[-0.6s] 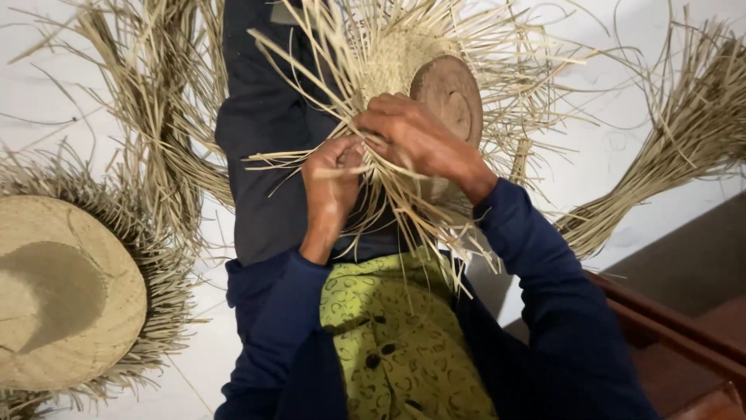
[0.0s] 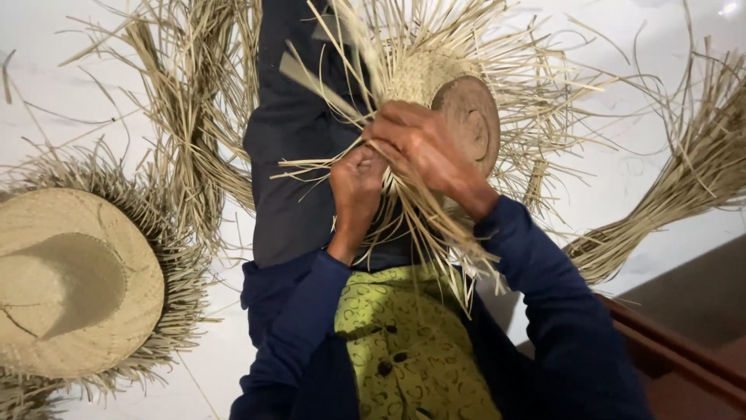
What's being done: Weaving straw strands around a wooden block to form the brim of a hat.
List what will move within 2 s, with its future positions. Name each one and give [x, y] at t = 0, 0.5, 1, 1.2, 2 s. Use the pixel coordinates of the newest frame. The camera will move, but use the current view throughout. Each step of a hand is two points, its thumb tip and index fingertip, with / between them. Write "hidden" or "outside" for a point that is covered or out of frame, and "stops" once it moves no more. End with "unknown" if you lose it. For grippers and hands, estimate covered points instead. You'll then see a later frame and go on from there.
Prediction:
left hand: [384, 159]/[386, 158] [385, 148]/[387, 151] [398, 152]/[390, 154] stops
right hand: [371, 139]/[380, 143] [391, 161]/[394, 159] [399, 150]/[380, 143] [394, 156]/[387, 149] [396, 145]/[397, 148]

